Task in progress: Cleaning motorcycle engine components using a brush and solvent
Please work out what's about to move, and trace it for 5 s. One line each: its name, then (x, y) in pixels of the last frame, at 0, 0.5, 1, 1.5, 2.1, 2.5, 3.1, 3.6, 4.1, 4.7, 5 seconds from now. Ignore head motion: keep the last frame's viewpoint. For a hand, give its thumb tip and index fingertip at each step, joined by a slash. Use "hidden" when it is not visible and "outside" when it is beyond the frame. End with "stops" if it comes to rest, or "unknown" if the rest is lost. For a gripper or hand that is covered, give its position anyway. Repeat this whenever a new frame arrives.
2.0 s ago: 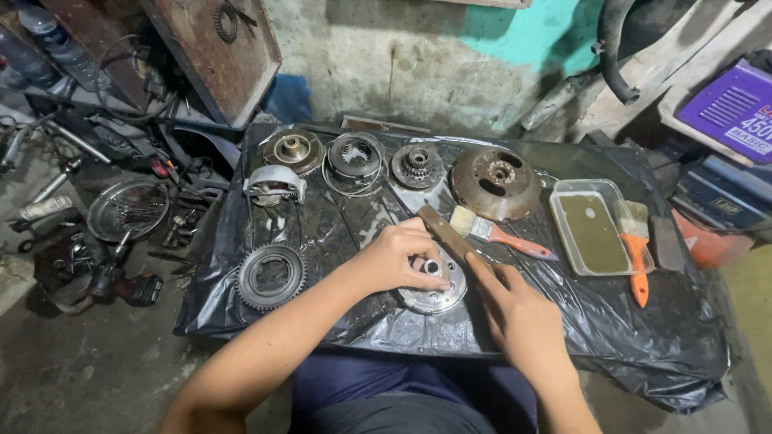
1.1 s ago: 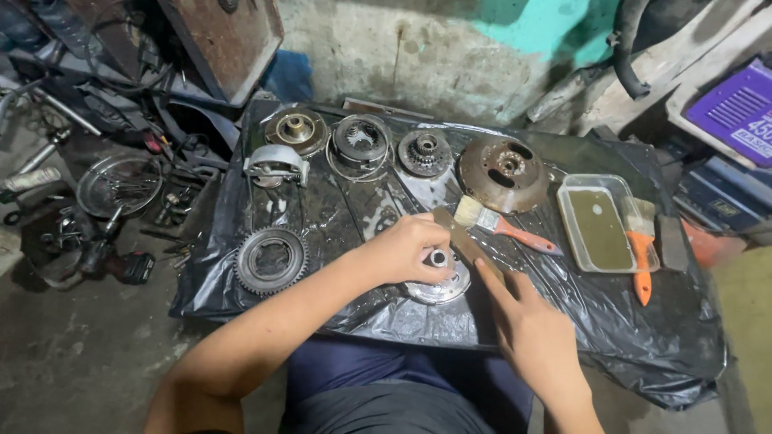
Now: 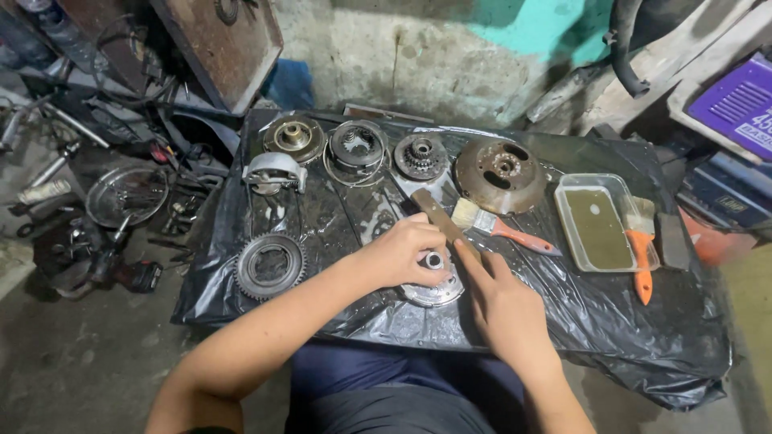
flat rusty metal file: (450, 230) (471, 226) (462, 202) (466, 208) (461, 213) stops
paintbrush with gray-tipped orange handle: (502, 229) (502, 229) (502, 229) (502, 229) (506, 251) (586, 226) (671, 196) (659, 211) (620, 220) (451, 281) (457, 284)
left hand: (447, 275)/(440, 267) (447, 289)/(442, 268) (436, 224)/(445, 240) (440, 223)/(455, 243) (453, 289)/(463, 258) (448, 273)/(460, 267) (448, 275)/(461, 266) (449, 275)/(462, 267) (430, 227)/(462, 244) (421, 210)/(457, 256) (420, 208)/(455, 255)
right hand: (476, 291)/(459, 242) (510, 282)/(497, 239) (506, 249)/(523, 241) (519, 254)/(519, 227) (511, 268)/(527, 261) (603, 233)/(631, 234) (681, 216)/(721, 220) (659, 203)/(673, 203) (636, 213)/(648, 221) (456, 289)/(455, 285) (466, 290)/(464, 284)

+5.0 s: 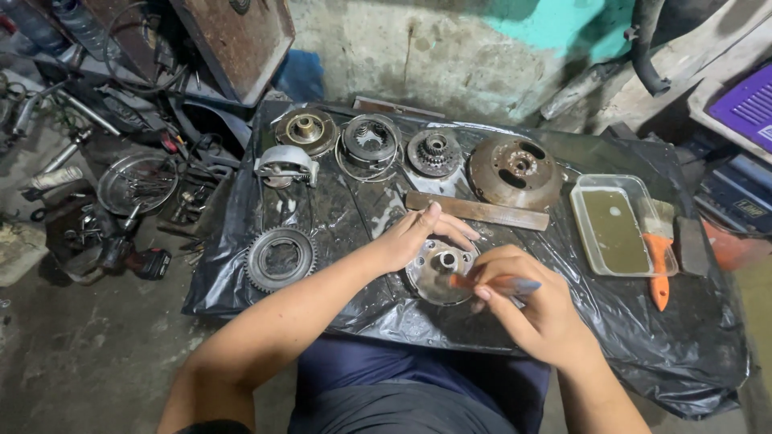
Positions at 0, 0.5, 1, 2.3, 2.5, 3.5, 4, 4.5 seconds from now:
paintbrush with gray-tipped orange handle: (475, 283) (469, 274) (500, 292) (527, 282) (527, 280) (484, 213) (481, 205) (479, 202)
left hand: (436, 204)/(469, 253) (438, 208)/(470, 252) (440, 207)/(470, 254) (439, 207)/(468, 252) (439, 209)/(473, 244) (426, 201)/(460, 189) (425, 200)/(451, 204) (450, 210)/(470, 225)
right hand: (483, 289)/(480, 283) (473, 284)/(472, 277) (504, 291)/(507, 286) (537, 279)/(542, 278) (543, 275)/(547, 275) (490, 195)/(489, 193) (498, 170)/(487, 172) (491, 179)/(482, 181)

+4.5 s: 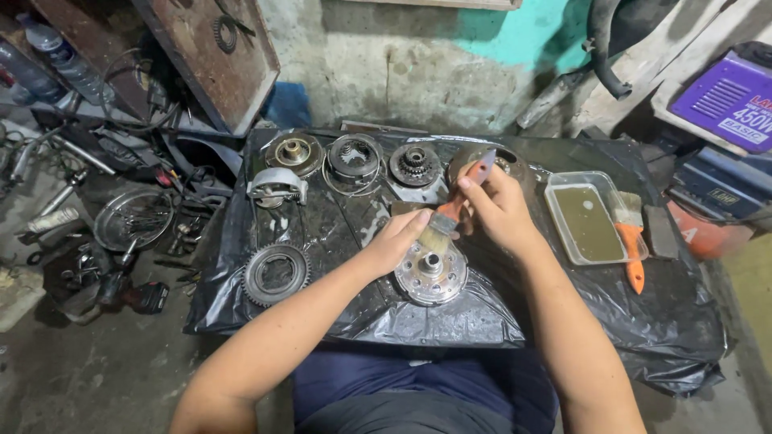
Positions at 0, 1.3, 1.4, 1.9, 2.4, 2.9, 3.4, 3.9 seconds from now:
paintbrush with gray-tipped orange handle: (456, 203) (459, 207) (459, 206) (462, 206) (466, 208) (463, 213) (470, 217) (471, 214)
left hand: (430, 212)/(451, 225) (417, 208)/(443, 216) (419, 207)/(445, 217) (409, 126)/(460, 152) (301, 28)/(371, 15) (351, 137)/(387, 135) (417, 166)/(426, 156) (423, 210)/(432, 203)
right hand: (465, 180)/(457, 184) (469, 182)/(461, 191) (470, 179)/(462, 188) (471, 181)/(463, 190) (473, 185)/(474, 196) stops

